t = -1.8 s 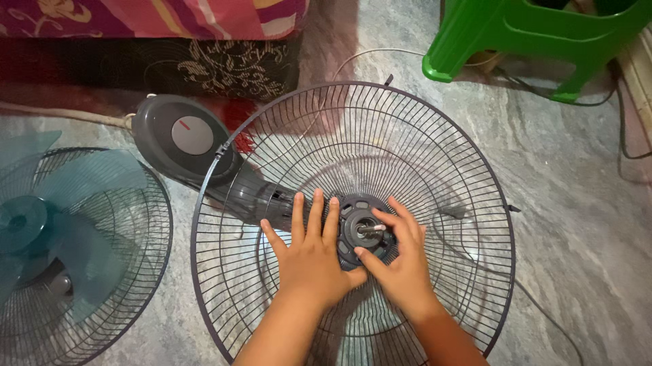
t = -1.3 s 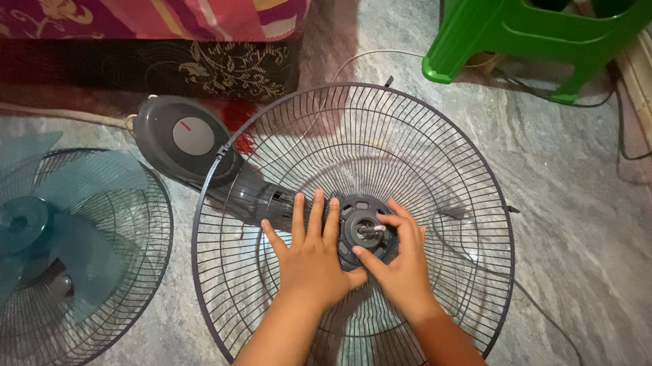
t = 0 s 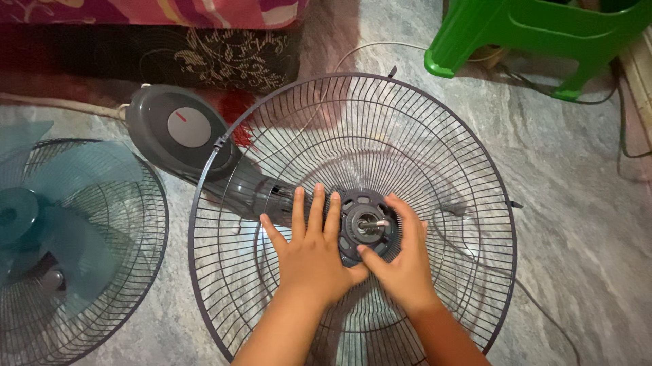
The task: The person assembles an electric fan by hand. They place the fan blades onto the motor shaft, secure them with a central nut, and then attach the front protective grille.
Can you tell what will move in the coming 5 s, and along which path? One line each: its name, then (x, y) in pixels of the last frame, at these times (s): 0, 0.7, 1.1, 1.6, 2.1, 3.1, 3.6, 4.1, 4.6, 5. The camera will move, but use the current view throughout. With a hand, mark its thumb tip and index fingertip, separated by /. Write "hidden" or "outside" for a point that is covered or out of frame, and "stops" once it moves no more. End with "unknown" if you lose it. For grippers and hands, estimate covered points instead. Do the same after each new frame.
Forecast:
right hand: (362, 251)/(389, 202) (360, 246)/(381, 213) (363, 251)/(375, 210) (365, 246)/(377, 212) (362, 248)/(377, 211) (357, 249)/(375, 211) (360, 255)/(366, 208) stops

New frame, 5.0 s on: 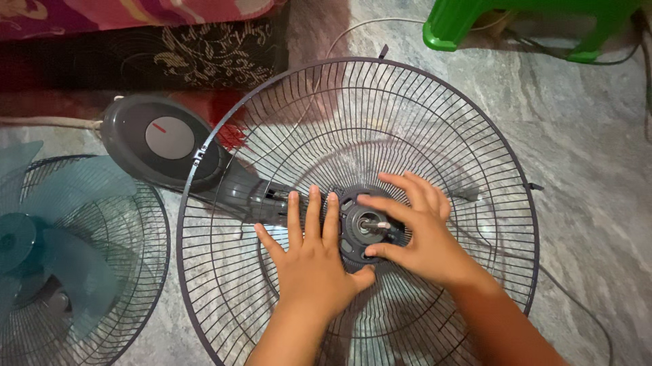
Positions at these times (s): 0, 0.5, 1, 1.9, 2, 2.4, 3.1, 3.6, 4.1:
right hand: (365, 258)/(363, 206) (354, 251)/(370, 207) (362, 257)/(361, 210) (355, 254)/(374, 212) (354, 251)/(375, 213) (348, 242)/(375, 218) (347, 232)/(380, 223) (344, 227)/(378, 224) (350, 244)/(383, 218)

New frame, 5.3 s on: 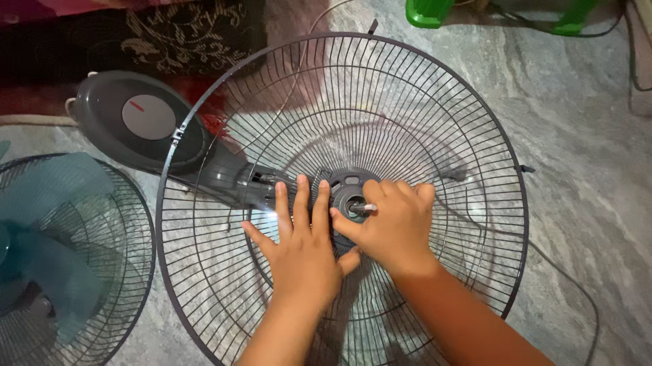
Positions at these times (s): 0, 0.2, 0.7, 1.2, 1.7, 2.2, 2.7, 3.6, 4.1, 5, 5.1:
gray threaded locking ring: (354, 205) (353, 205) (357, 206) (356, 201) (362, 216) stops
left hand: (361, 260)/(322, 180) (363, 259)/(322, 182) (363, 258)/(324, 182) (362, 257)/(322, 180) (359, 240)/(316, 172) (356, 237)/(315, 170) (359, 240)/(318, 172) (332, 253)/(279, 173) (220, 288)/(127, 209) (55, 350)/outside (48, 349)/outside
right hand: (334, 213)/(370, 209) (339, 226)/(371, 199) (342, 229)/(366, 197) (339, 222)/(371, 198) (361, 231)/(383, 196) (375, 232)/(396, 193) (372, 234)/(395, 190) (333, 241)/(364, 179) (210, 268)/(214, 187) (31, 358)/outside (38, 352)/outside

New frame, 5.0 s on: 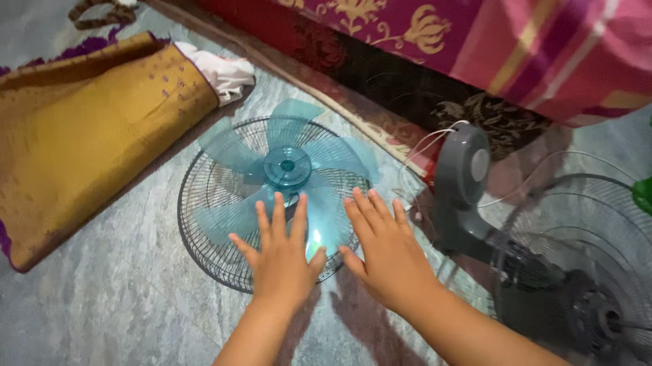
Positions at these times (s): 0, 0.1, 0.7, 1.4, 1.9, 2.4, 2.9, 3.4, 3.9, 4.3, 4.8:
small gray blade cap nut: (304, 216) (304, 216) (304, 216) (301, 224) (298, 222) (305, 225) (373, 222) (539, 257) outside outside outside
left hand: (325, 253)/(302, 194) (313, 249)/(292, 193) (302, 238)/(299, 210) (299, 236)/(297, 213) (295, 235)/(293, 210) (299, 241)/(300, 209) (362, 239)/(366, 207) (509, 274)/(526, 229) (637, 314)/outside (640, 331)/outside (621, 325)/(651, 295)
right hand: (341, 252)/(349, 200) (331, 249)/(336, 201) (305, 238)/(308, 209) (301, 236)/(303, 214) (299, 236)/(300, 212) (304, 240)/(309, 212) (368, 241)/(380, 203) (527, 278)/(535, 234) outside outside (647, 331)/outside

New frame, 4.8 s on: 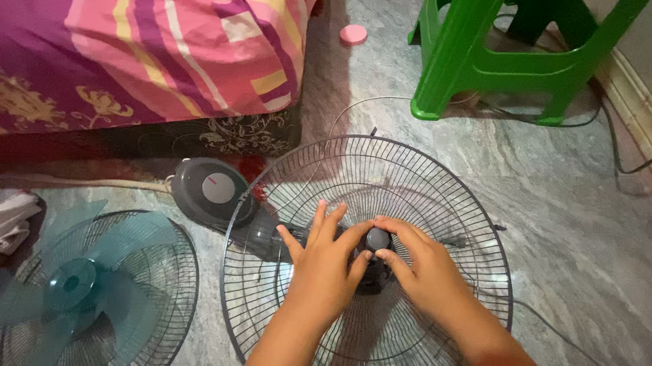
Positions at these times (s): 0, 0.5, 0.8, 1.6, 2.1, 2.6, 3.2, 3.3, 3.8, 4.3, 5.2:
small gray blade cap nut: (378, 240) (303, 253) (191, 293) outside (190, 363) outside outside outside outside hidden hidden
translucent teal fan blades: (72, 284) (72, 284) (72, 284) (72, 284) (72, 284) (72, 284) (77, 283) (82, 280) (69, 274) (56, 240) (336, 199)
left hand: (366, 259)/(372, 221) (303, 275)/(300, 239) (206, 308)/(200, 274) outside/(185, 358) outside/(194, 352) outside outside outside outside outside (217, 301)/(210, 293)
right hand: (379, 253)/(379, 221) (314, 266)/(309, 231) (211, 300)/(203, 263) outside/(181, 360) outside/(194, 350) (191, 315)/(206, 301) (165, 282)/(185, 273) (163, 282)/(181, 274) (153, 273)/(162, 271) (174, 250)/(186, 246) (425, 252)/(428, 246)

